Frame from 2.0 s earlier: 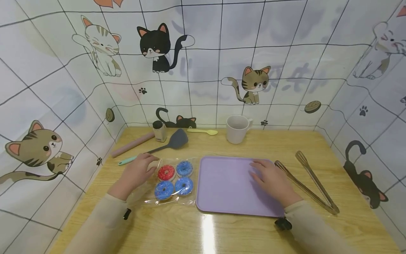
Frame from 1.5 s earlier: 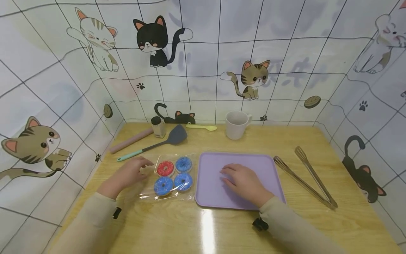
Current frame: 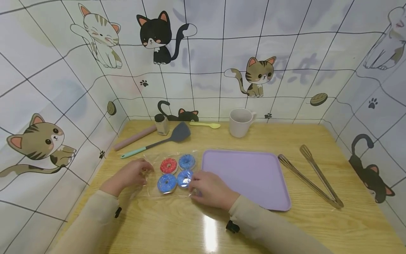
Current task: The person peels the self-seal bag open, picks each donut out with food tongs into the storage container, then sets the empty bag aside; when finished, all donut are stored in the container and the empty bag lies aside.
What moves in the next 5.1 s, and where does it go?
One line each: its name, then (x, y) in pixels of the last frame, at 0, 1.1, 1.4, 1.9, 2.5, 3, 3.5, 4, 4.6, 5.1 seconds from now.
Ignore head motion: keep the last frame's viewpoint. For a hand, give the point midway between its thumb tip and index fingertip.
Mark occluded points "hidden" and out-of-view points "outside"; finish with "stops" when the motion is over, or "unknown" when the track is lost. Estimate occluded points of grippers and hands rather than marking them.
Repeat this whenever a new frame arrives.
right hand: (193, 195) (197, 194) (199, 191) (200, 185) (193, 184) (193, 186) (198, 183) (205, 181) (209, 181) (208, 177)

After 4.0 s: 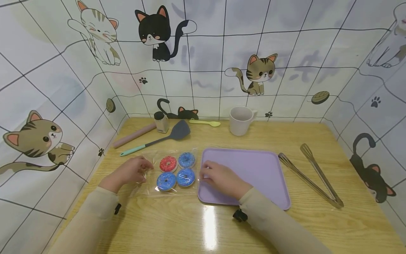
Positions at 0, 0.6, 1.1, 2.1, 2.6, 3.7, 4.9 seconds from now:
right hand: (204, 180) (209, 180) (207, 175) (197, 168) (199, 167) (208, 170) (197, 162)

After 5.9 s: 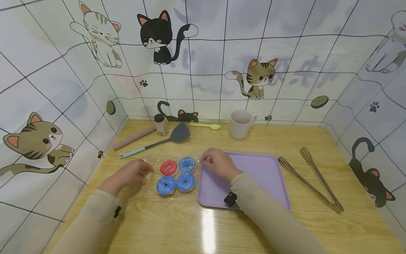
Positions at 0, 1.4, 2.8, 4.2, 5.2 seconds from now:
left hand: (152, 178) (159, 164) (188, 169) (183, 163) (183, 163)
right hand: (204, 163) (204, 174) (207, 178) (269, 174) (322, 183)

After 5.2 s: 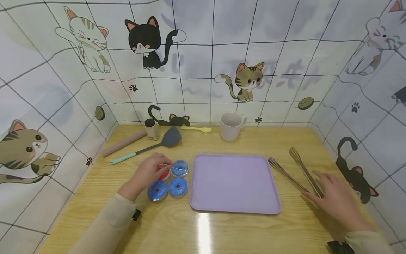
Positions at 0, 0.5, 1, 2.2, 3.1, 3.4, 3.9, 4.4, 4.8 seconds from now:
metal food tongs: (303, 181) (301, 180) (303, 177) (242, 173) (219, 172) (212, 170) (210, 170) (211, 171) (221, 171)
right hand: (310, 182) (309, 184) (312, 180) (249, 176) (226, 173) (221, 172) (217, 170) (217, 172) (228, 173)

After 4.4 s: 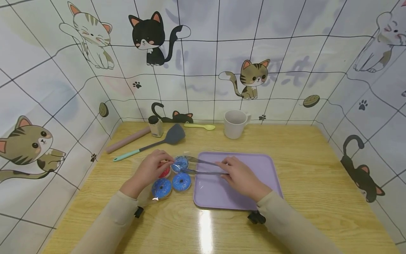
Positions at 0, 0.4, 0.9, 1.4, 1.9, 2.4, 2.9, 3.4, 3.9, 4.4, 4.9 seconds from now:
metal food tongs: (215, 169) (225, 169) (236, 170) (259, 174) (283, 178) (291, 179) (292, 178) (269, 174) (237, 172) (225, 171) (221, 173)
blue sprinkled donut: (180, 164) (189, 163) (199, 161) (220, 161) (247, 162) (254, 163) stops
right hand: (221, 170) (232, 171) (242, 173) (266, 177) (293, 182) (301, 183) (302, 182) (278, 176) (245, 174) (231, 171) (226, 173)

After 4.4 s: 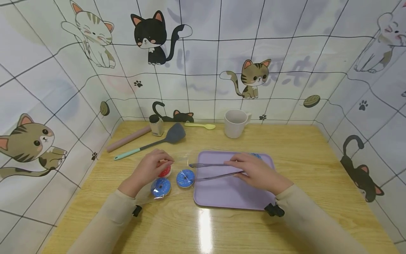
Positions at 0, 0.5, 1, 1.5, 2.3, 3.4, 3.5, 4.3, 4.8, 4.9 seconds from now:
metal food tongs: (225, 170) (221, 172) (220, 174) (225, 171) (234, 172) (256, 165) (256, 165) (256, 165) (232, 169) (228, 169)
blue sprinkled donut: (185, 179) (185, 179) (184, 179) (189, 171) (197, 167) (220, 160) stops
right hand: (232, 170) (227, 172) (225, 173) (232, 172) (240, 174) (262, 168) (262, 168) (259, 167) (239, 171) (236, 171)

